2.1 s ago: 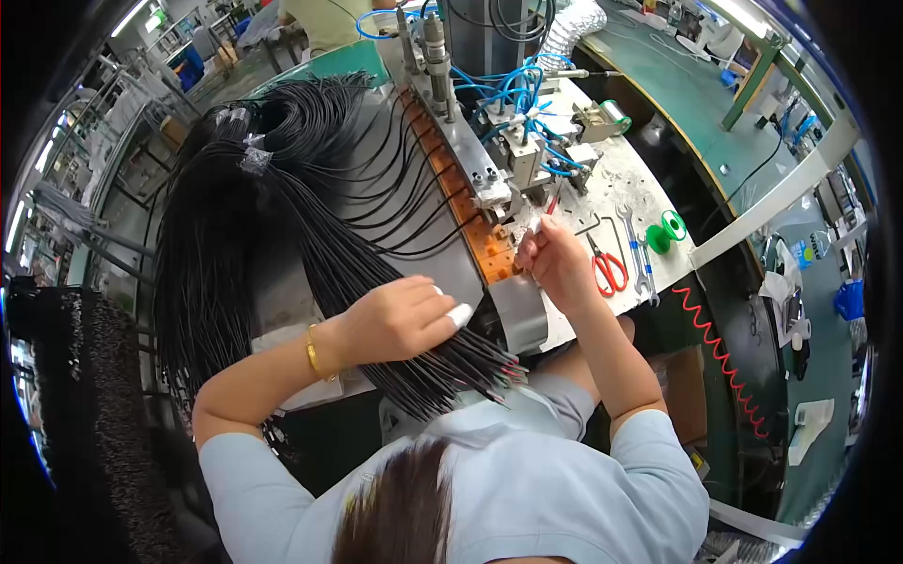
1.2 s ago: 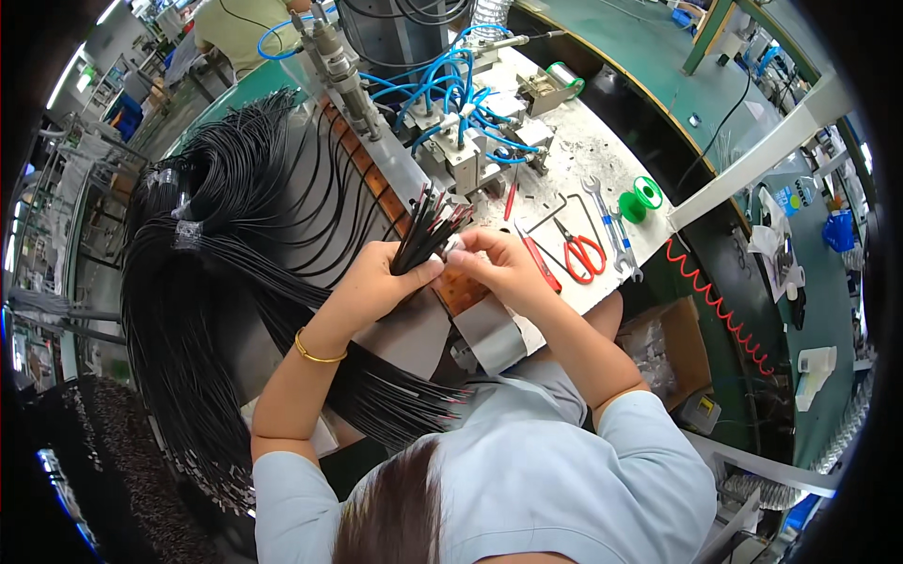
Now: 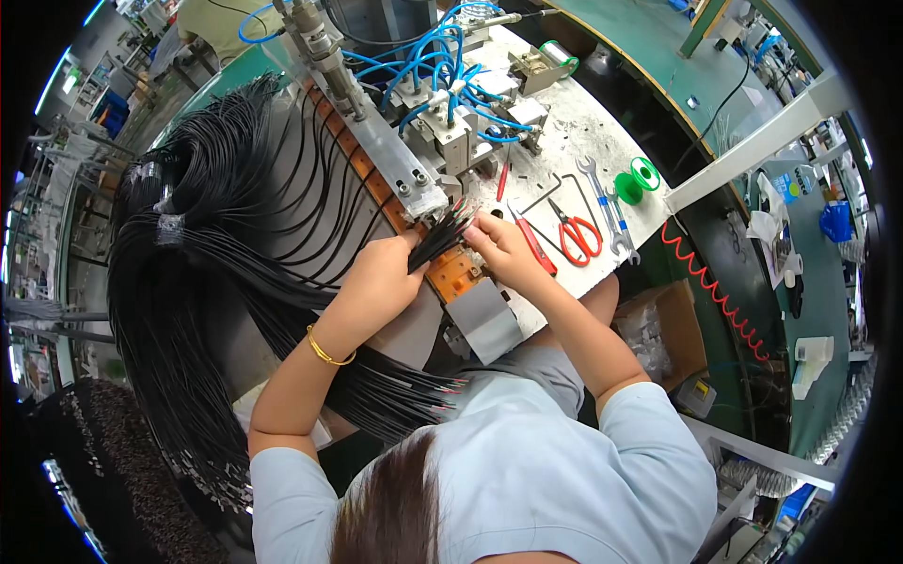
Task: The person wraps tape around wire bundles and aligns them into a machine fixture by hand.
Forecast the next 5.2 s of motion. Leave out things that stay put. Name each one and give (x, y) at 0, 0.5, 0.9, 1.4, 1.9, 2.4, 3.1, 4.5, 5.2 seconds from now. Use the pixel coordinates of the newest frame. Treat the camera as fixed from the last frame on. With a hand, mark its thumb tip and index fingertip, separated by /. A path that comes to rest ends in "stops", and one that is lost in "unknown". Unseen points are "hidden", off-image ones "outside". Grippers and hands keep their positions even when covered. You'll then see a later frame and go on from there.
bunch of black wires with stripped ends: (436, 241) (418, 231) (418, 234) (419, 229) (401, 223) (424, 243) (420, 239) (413, 233) (419, 246)
left hand: (428, 262)/(420, 252) (432, 257)/(416, 273) (437, 261)/(422, 278) (433, 257)/(427, 262) (422, 244)/(407, 247) (422, 264)/(413, 253) (437, 263)/(423, 271) (427, 254)/(414, 259) (438, 265)/(429, 267)
right hand: (464, 232)/(471, 239) (463, 230)/(471, 236) (448, 243)/(453, 243) (451, 248)/(458, 247) (462, 227)/(473, 235) (462, 230)/(474, 236) (447, 248)/(451, 242) (463, 227)/(471, 233) (449, 252)/(454, 245)

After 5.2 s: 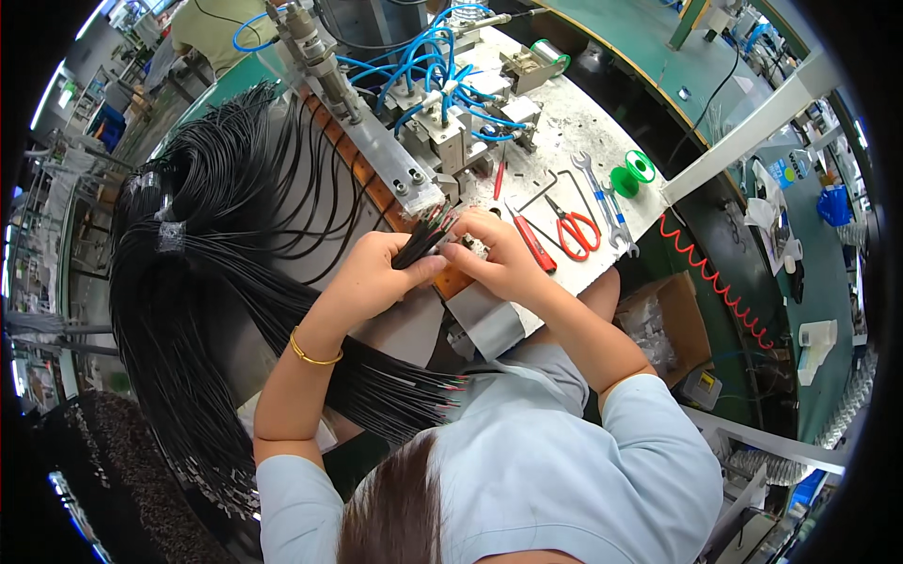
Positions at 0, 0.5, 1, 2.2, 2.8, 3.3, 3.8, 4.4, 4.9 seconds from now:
bunch of black wires with stripped ends: (419, 244) (412, 235) (396, 228) (410, 240) (417, 244) (421, 251) (419, 247) (415, 243) (406, 241)
left hand: (438, 262)/(430, 265) (435, 246)/(421, 265) (421, 252)/(410, 258) (437, 260)/(426, 259) (436, 252)/(422, 261) (420, 258)/(413, 251) (442, 263)/(426, 269) (436, 253)/(423, 264) (428, 264)/(417, 263)
right hand: (449, 249)/(453, 242) (452, 241)/(458, 236) (457, 230)/(461, 234) (452, 252)/(453, 245) (451, 237)/(454, 235) (461, 224)/(470, 234) (451, 242)/(459, 235) (456, 240)/(462, 234) (458, 226)/(467, 232)

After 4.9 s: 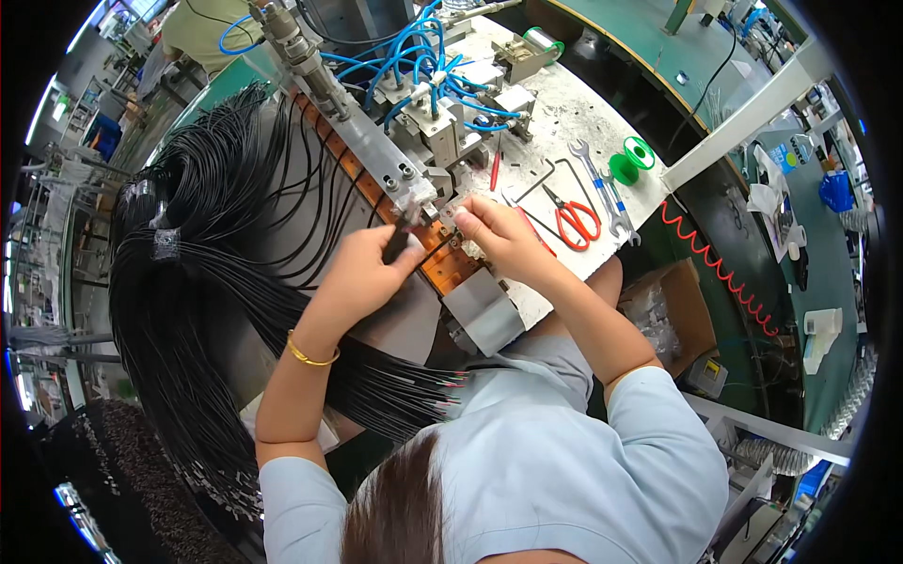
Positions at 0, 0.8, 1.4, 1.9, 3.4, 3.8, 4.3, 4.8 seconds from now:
left hand: (423, 261)/(412, 260) (419, 255)/(412, 239) (432, 261)/(421, 266) (435, 255)/(425, 257) (423, 251)/(413, 245) (435, 260)/(423, 269) (437, 258)/(434, 253) (420, 256)/(406, 253)
right hand: (453, 221)/(462, 226) (452, 221)/(465, 229) (447, 241)/(449, 234) (446, 242)/(447, 232) (458, 225)/(468, 233) (446, 249)/(449, 241) (453, 236)/(451, 231) (456, 224)/(467, 228)

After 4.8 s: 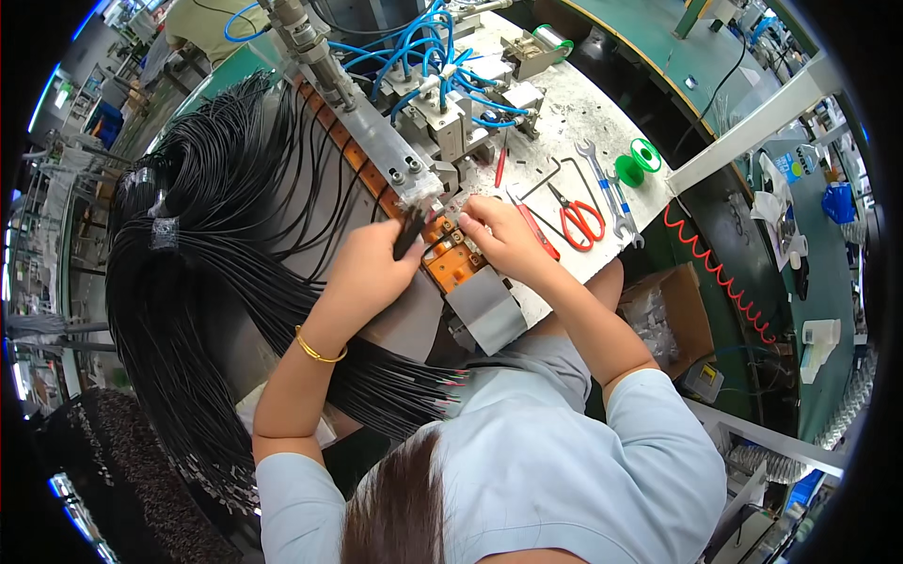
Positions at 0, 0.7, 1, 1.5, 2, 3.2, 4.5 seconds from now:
left hand: (423, 251)/(409, 247) (439, 253)/(426, 259) (440, 252)/(428, 257) (425, 239)/(412, 238) (427, 246)/(407, 240) (433, 243)/(419, 253) (441, 251)/(425, 262)
right hand: (461, 219)/(471, 224) (453, 245)/(456, 234) (455, 239)/(457, 230) (456, 229)/(464, 228) (463, 218)/(467, 223) (450, 230)/(457, 230) (450, 237)/(452, 232)

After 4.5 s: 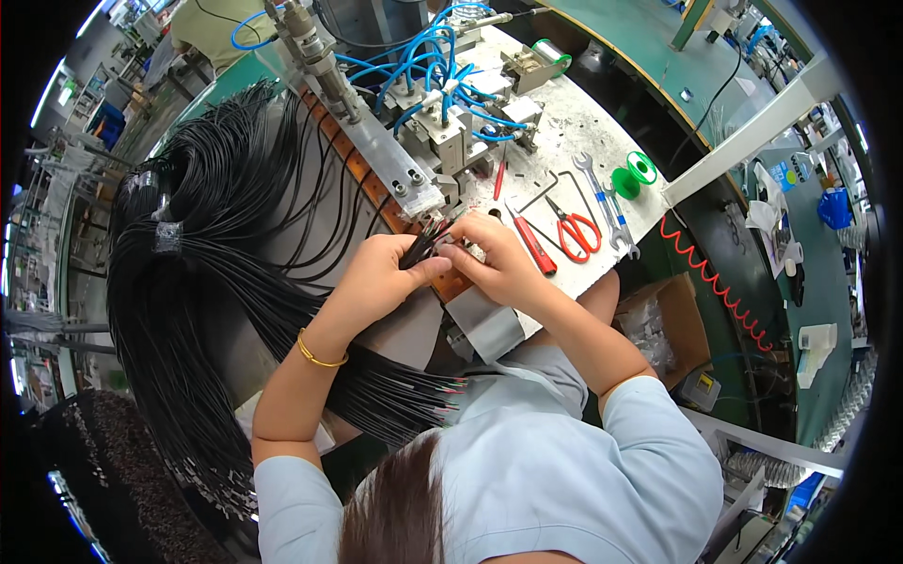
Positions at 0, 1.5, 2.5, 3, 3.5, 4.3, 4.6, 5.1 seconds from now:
bunch of black wires with stripped ends: (420, 247) (409, 245) (413, 245) (416, 244) (413, 227) (436, 238) (411, 240) (415, 247)
left hand: (442, 261)/(426, 272) (427, 258)/(414, 264) (445, 262)/(432, 267) (444, 261)/(435, 260) (421, 245)/(406, 252) (438, 258)/(425, 249) (429, 249)/(421, 254) (440, 261)/(433, 270)
right hand: (451, 247)/(453, 243) (462, 233)/(473, 234) (452, 253)/(453, 244) (461, 241)/(462, 235) (476, 237)/(483, 236) (472, 230)/(481, 236) (475, 221)/(478, 229) (454, 255)/(456, 248)

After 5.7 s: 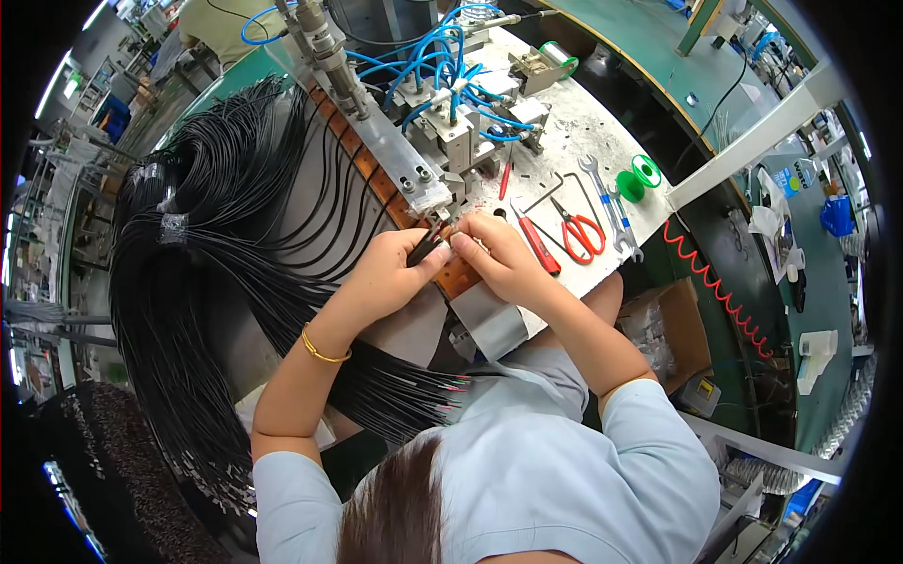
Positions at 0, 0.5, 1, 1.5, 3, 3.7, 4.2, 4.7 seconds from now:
left hand: (445, 253)/(434, 265) (430, 262)/(417, 264) (439, 254)/(422, 262) (444, 256)/(431, 259) (433, 252)/(417, 246) (445, 267)/(437, 274) (445, 258)/(437, 254) (442, 251)/(436, 257)
right hand: (458, 243)/(463, 242) (473, 228)/(479, 235) (470, 229)/(479, 235) (457, 254)/(462, 245) (468, 227)/(471, 239) (459, 256)/(462, 248) (457, 256)/(454, 242) (457, 236)/(463, 235)

